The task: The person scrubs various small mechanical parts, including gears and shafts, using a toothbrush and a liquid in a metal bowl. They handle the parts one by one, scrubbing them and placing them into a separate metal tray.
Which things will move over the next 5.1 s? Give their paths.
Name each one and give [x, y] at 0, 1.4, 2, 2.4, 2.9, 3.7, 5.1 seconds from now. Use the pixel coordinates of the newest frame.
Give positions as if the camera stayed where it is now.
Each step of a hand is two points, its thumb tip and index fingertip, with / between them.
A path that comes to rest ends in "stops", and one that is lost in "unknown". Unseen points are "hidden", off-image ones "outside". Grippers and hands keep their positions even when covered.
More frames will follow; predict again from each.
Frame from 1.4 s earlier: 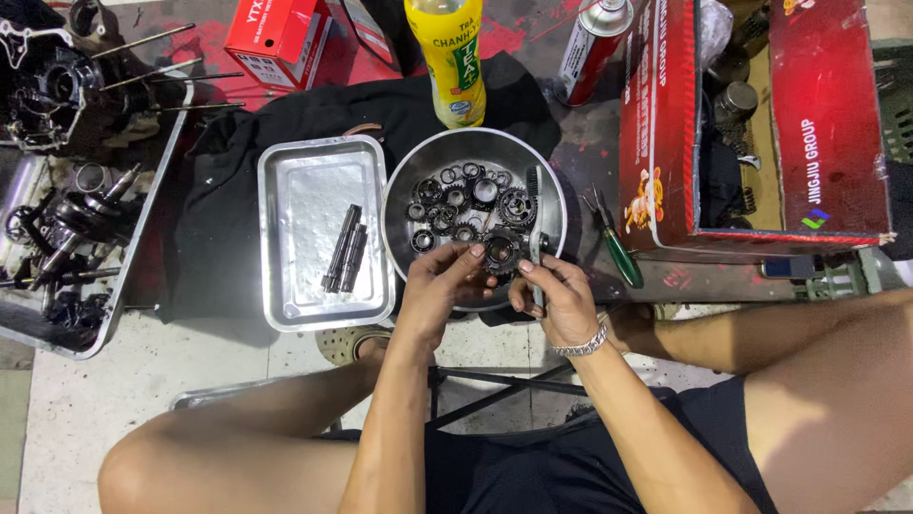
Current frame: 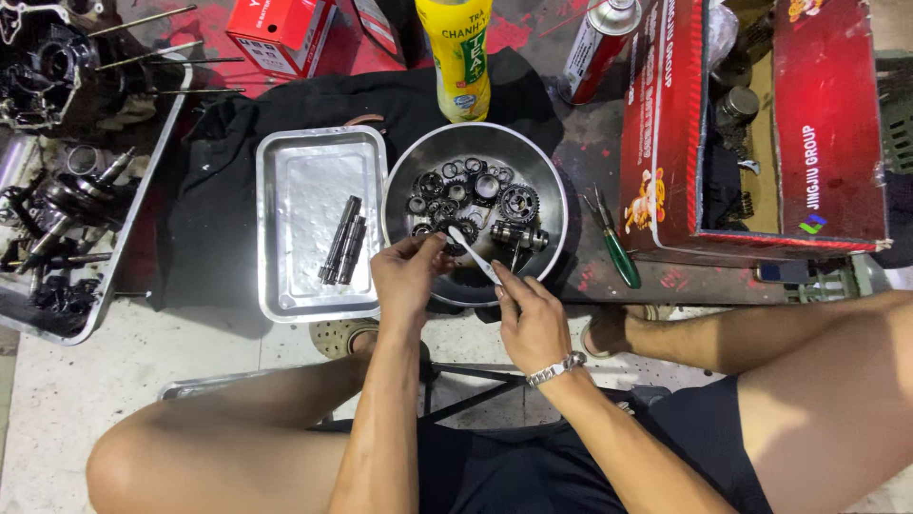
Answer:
white toothbrush: [476, 258] [483, 263] [485, 261] [504, 266] [508, 266] stops
dark steel gear: [444, 253] [453, 255] [454, 255] [459, 241] [468, 237] [450, 255] [472, 231]
left hand: [439, 234]/[443, 241] [447, 240]/[451, 245] [447, 241]/[451, 241] [458, 240]/[449, 235] [481, 249]/[468, 224] [457, 253]/[447, 231] [451, 243]/[450, 235]
right hand: [499, 291]/[497, 262] [504, 291]/[500, 264] [507, 294]/[502, 266] [523, 293]/[520, 269] [525, 290]/[523, 268] [527, 289]/[528, 266] [520, 285]/[519, 267]

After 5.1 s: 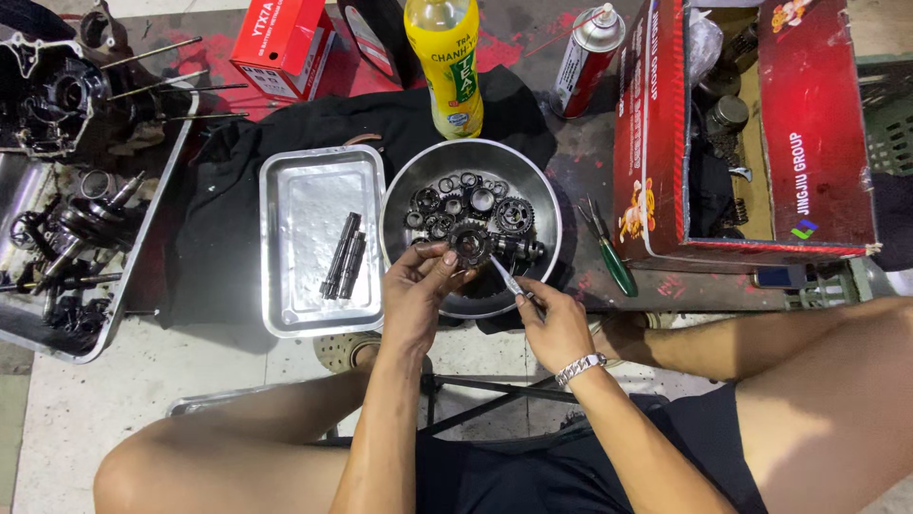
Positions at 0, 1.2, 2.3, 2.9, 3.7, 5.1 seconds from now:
white toothbrush: [511, 283] [482, 279] [525, 275] [555, 255] [543, 257] [493, 292]
dark steel gear: [469, 244] [315, 256] stops
camshaft with bearings: [518, 248] [518, 248] [518, 248] [512, 247] [482, 258] [455, 285]
left hand: [450, 256]/[449, 248] [354, 281]/[346, 269] [427, 259]/[420, 248] [516, 279]/[493, 276] [468, 266]/[471, 280] [466, 298]/[456, 310]
right hand: [519, 296]/[518, 278] [500, 302]/[498, 283] [539, 294]/[537, 284] [567, 275]/[567, 264] [556, 278]/[554, 269] [509, 312]/[504, 295]

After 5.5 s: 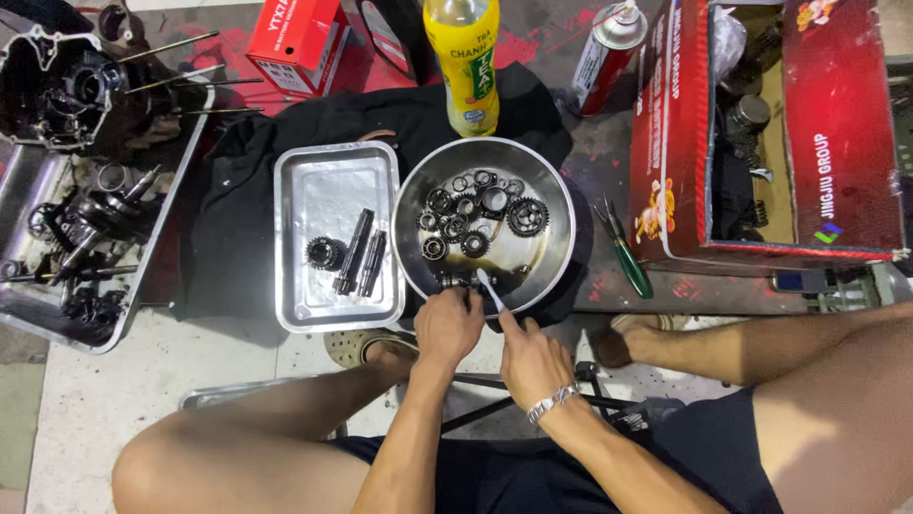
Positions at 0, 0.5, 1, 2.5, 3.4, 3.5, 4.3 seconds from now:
right hand: [509, 341]/[503, 311] [515, 352]/[507, 318] [503, 342]/[499, 315] [505, 313]/[502, 304] [504, 332]/[501, 320] [507, 337]/[501, 323] [509, 310]/[506, 294]

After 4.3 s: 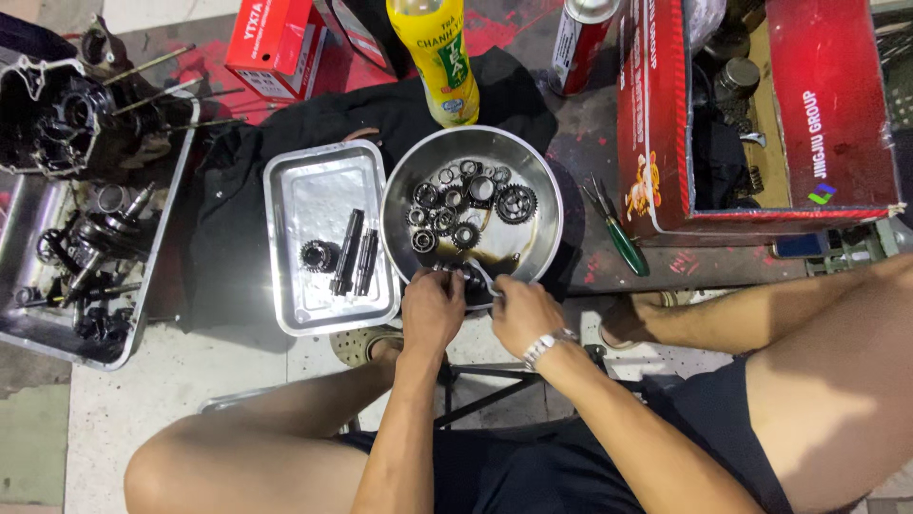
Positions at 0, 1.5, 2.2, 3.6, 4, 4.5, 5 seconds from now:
white toothbrush: [488, 281] [477, 264] [476, 263] [486, 256] [491, 264] [498, 264] [470, 271]
camshaft with bearings: [456, 276] [444, 260] [444, 263] [445, 246] [446, 241] [449, 243] [436, 248]
left hand: [458, 271]/[452, 283] [451, 254]/[452, 262] [441, 252]/[448, 269] [438, 252]/[444, 243] [430, 244]/[434, 236] [429, 247]/[440, 238] [414, 232]/[434, 226]
right hand: [499, 300]/[495, 285] [495, 300]/[488, 278] [491, 298]/[487, 274] [499, 285]/[497, 263] [505, 292]/[501, 268] [514, 293]/[512, 270] [494, 312]/[486, 285]

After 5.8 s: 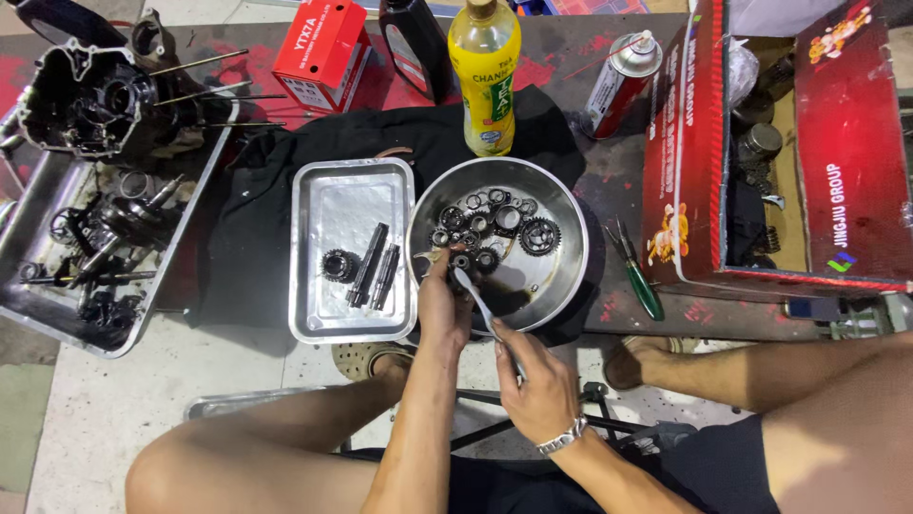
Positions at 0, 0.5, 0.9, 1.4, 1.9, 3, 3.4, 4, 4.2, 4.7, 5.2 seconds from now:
white toothbrush: [482, 306] [500, 294] [521, 310] [522, 290] [502, 290] [491, 291] [553, 275] [564, 253] [552, 261] [552, 255] [547, 255]
camshaft with bearings: [458, 268] [469, 271] [466, 272] [462, 266] [458, 261] [462, 270] [469, 261] [511, 282] [509, 289] stops
left hand: [443, 252]/[461, 248] [454, 256]/[471, 252] [492, 293]/[484, 262] [480, 291]/[456, 248] [466, 274]/[444, 259] [438, 259]/[465, 255] [430, 256]/[481, 252] [518, 299]/[510, 273] [523, 307]/[514, 276] stops
right hand: [500, 349]/[498, 324] [513, 333]/[510, 306] [535, 332]/[531, 313] [537, 324]/[537, 298] [520, 327]/[517, 302] [502, 328]/[500, 307] [535, 295]/[530, 315] [539, 288]/[533, 286] [537, 294]/[533, 291] [545, 284]/[541, 293] [543, 284]/[538, 293]

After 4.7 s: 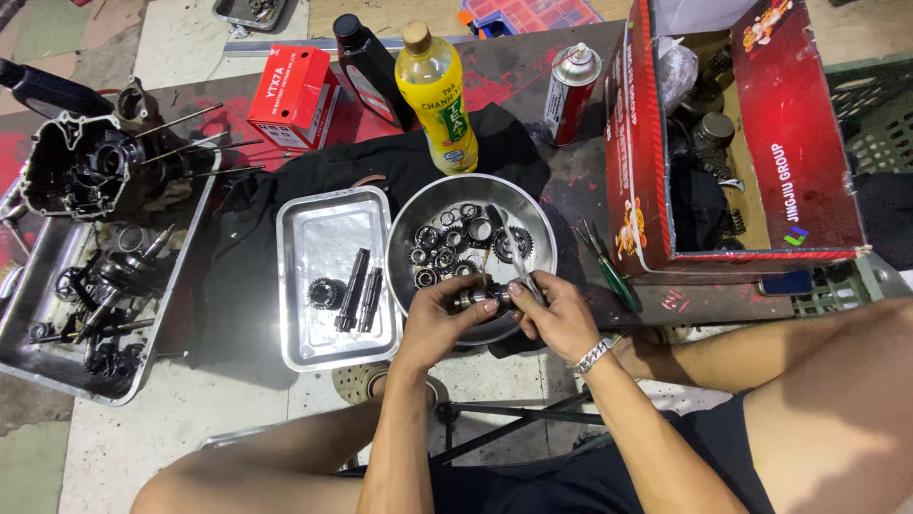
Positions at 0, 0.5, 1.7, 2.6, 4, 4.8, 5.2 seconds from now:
white toothbrush: [515, 258] [511, 259] [486, 314] [462, 295] [478, 299] [485, 289] [471, 291]
camshaft with bearings: [482, 294] [481, 296] [435, 297] [431, 291] [435, 283] [439, 280] [430, 268]
left hand: [495, 309]/[489, 281] [494, 308]/[487, 281] [422, 279]/[432, 285] [419, 275]/[431, 279] [418, 275]/[431, 279] [424, 270]/[430, 267] [426, 268]/[429, 268]
right hand: [510, 286]/[511, 296] [509, 287]/[509, 296] [509, 325]/[501, 312] [491, 336]/[478, 301] [498, 337]/[492, 302] [503, 328]/[501, 295] [495, 329]/[485, 298]

